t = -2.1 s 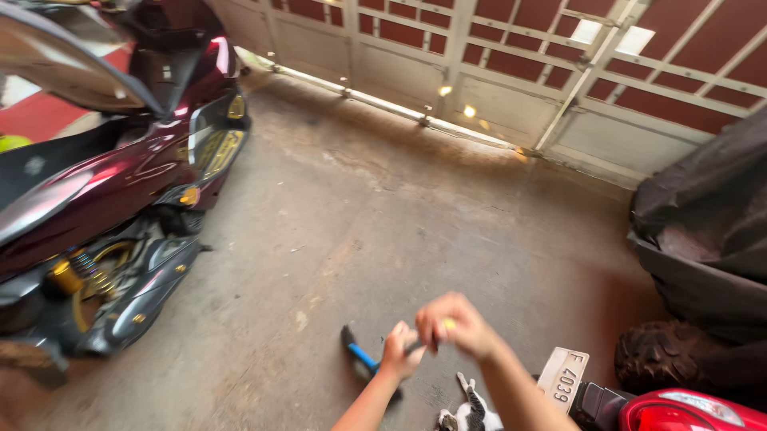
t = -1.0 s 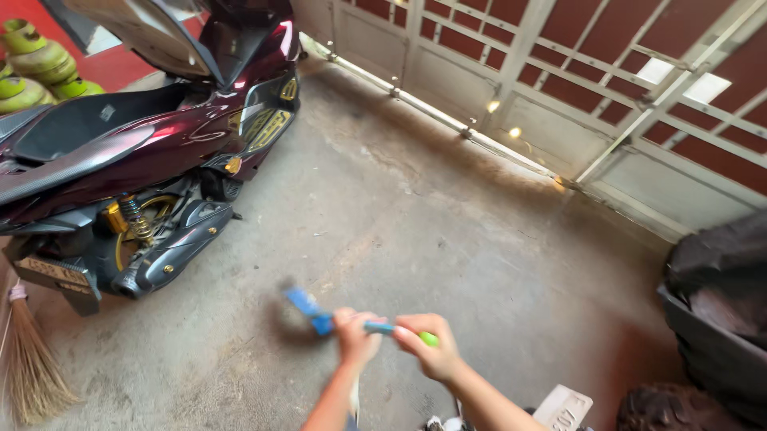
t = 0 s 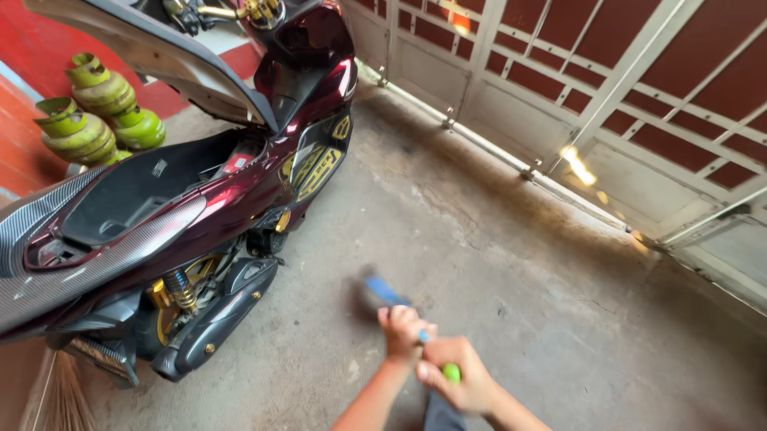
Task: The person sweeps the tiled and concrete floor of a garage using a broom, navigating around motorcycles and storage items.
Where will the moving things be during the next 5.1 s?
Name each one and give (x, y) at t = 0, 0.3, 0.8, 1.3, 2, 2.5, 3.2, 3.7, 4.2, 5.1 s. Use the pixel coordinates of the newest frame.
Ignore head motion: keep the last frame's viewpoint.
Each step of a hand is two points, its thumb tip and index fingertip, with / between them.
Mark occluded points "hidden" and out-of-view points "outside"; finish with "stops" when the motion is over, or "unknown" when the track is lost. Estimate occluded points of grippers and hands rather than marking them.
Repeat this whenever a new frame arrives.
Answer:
blue broom with green tip: (407, 321) (322, 344) (492, 198) (387, 214) (423, 101) (381, 133) (443, 62) (447, 51) (456, 55) (532, 206)
left hand: (432, 331)/(426, 333) (354, 338)/(346, 337) (493, 235)/(489, 234) (415, 219)/(411, 220) (432, 132)/(427, 134) (400, 141)/(400, 143) (453, 83)/(452, 82) (467, 67)/(462, 71) (463, 90)/(458, 89) (502, 229)/(505, 233)
right hand: (418, 364)/(436, 372) (362, 337)/(366, 345) (465, 245)/(477, 244) (437, 188)/(439, 202) (409, 110)/(419, 113) (409, 82)/(416, 93) (451, 53)/(451, 58) (474, 24)/(481, 34) (459, 56)/(462, 62) (531, 170)/(520, 176)

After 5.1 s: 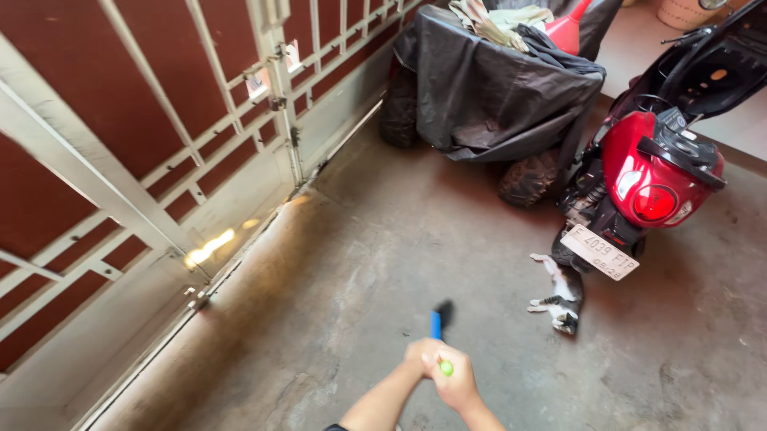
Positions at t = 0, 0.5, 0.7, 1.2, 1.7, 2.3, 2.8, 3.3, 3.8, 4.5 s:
blue broom with green tip: (437, 341) (364, 290) (458, 262) (464, 222) (386, 191) (489, 145) (391, 130) (452, 80) (432, 65) outside
left hand: (448, 369)/(443, 362) (410, 311)/(399, 310) (491, 282)/(477, 285) (479, 245)/(475, 243) (415, 205)/(413, 206) (489, 164)/(487, 165) (415, 144)/(408, 149) (432, 101)/(426, 97) (369, 88)/(370, 91) (390, 32)/(390, 36)
right hand: (426, 356)/(438, 370) (447, 311)/(445, 321) (519, 269)/(516, 283) (480, 224)/(483, 233) (442, 188)/(439, 193) (477, 124)/(484, 132) (439, 116)/(441, 123) (449, 60)/(451, 72) (437, 23)/(437, 36) outside

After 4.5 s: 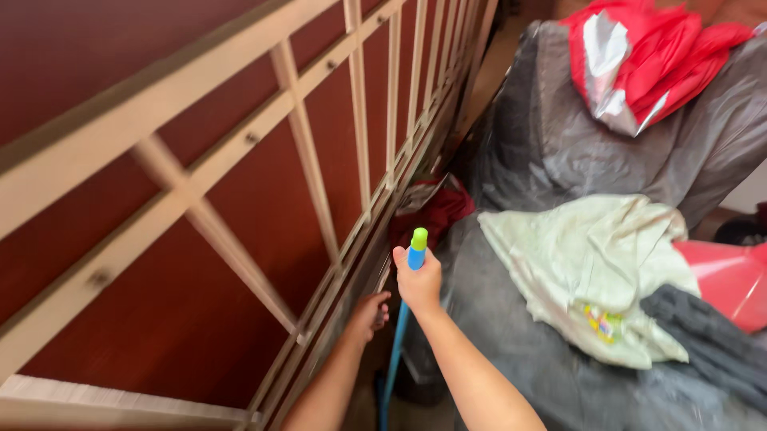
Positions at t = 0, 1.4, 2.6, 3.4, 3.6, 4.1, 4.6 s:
blue broom with green tip: (400, 329) (485, 202) (480, 207) (544, 198) (514, 220) (508, 241) (484, 180)
red and silver vehicle cover: (434, 215) (440, 203) (458, 182) (529, 173) (571, 164) (720, 152) (641, 296)
left hand: (388, 293)/(390, 296) (426, 204)/(419, 187) (452, 179)/(455, 182) (496, 197)/(496, 192) (550, 126)/(553, 124) (672, 167)/(694, 121) (449, 141)/(447, 147)
right hand: (400, 248)/(407, 263) (492, 188)/(489, 193) (484, 192)/(495, 187) (587, 173)/(592, 175) (579, 213)/(589, 223) (551, 246)/(544, 241) (502, 159)/(497, 164)

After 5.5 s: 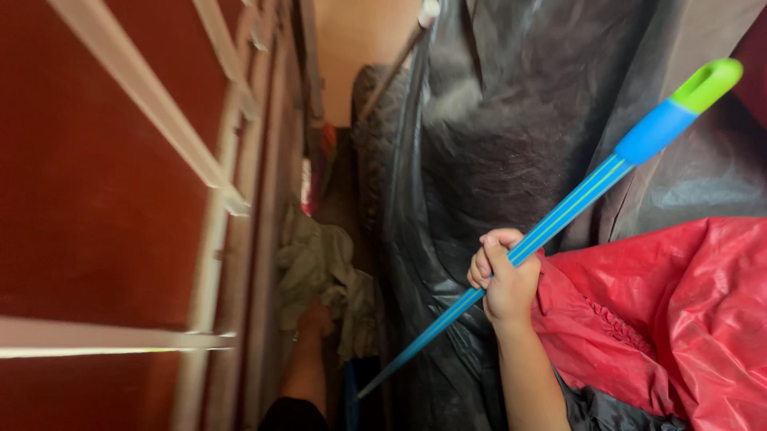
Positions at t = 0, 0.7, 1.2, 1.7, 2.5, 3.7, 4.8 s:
blue broom with green tip: (461, 306) (425, 342) (457, 321) (479, 308) (454, 402) hidden hidden
beige cloth: (324, 281) (324, 294) (322, 292) (328, 288) (359, 380) hidden hidden
left hand: (332, 313)/(329, 304) (334, 303)/(330, 286) (350, 325)/(346, 316) (372, 329)/(365, 327) (340, 312)/(337, 314) unknown
right hand: (491, 236)/(487, 240) (441, 272)/(440, 277) (483, 253)/(482, 260) (504, 246)/(499, 254) (468, 334)/(461, 342) unknown

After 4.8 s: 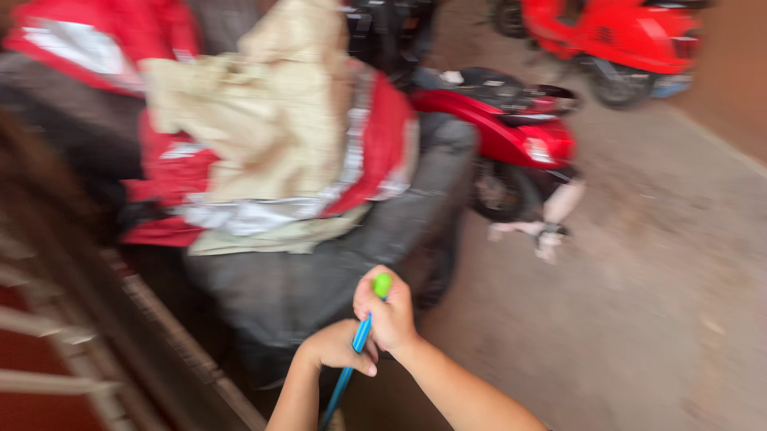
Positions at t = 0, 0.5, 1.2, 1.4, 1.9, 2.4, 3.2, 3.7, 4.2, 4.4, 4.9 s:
blue broom with green tip: (350, 365) (622, 416) (637, 290) (678, 290) outside (709, 173) (759, 103) (703, 63) (689, 47) (639, 35) (587, 37)
left hand: (372, 375)/(378, 359) outside (663, 311)/(658, 303) (669, 292)/(657, 282) outside (718, 196)/(712, 195) outside/(758, 124) (715, 76)/(711, 78) (682, 66)/(674, 68) (642, 53)/(636, 54) (593, 50)/(589, 50)
right hand: (362, 281)/(367, 291) (766, 382)/(755, 404) (754, 292)/(742, 301) (746, 262)/(738, 271) outside outside outside (759, 42)/(753, 49) (688, 38)/(695, 42) (653, 27)/(657, 30) (618, 19)/(618, 25)

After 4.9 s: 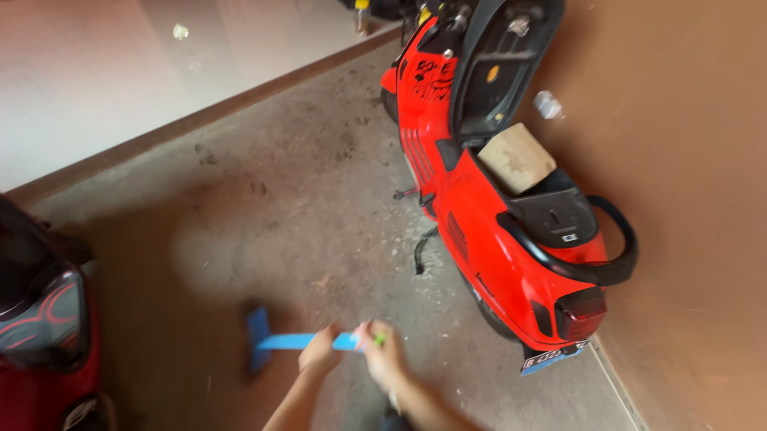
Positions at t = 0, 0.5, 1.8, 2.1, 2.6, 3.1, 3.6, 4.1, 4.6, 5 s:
blue broom with green tip: (300, 341) (364, 251) (227, 164) (214, 132) (350, 65) (263, 75) outside (335, 7) outside outside
left hand: (338, 344)/(340, 334) (387, 268)/(384, 265) (258, 177)/(256, 179) (257, 146)/(254, 144) (355, 89)/(354, 91) (290, 91)/(287, 93) (350, 10)/(351, 11) (353, 16)/(352, 19) outside outside/(382, 0)
right hand: (361, 328)/(358, 342) (364, 251)/(374, 259) (250, 158)/(253, 162) (275, 117)/(274, 123) (321, 63)/(326, 66) (297, 67)/(300, 70) outside outside outside outside

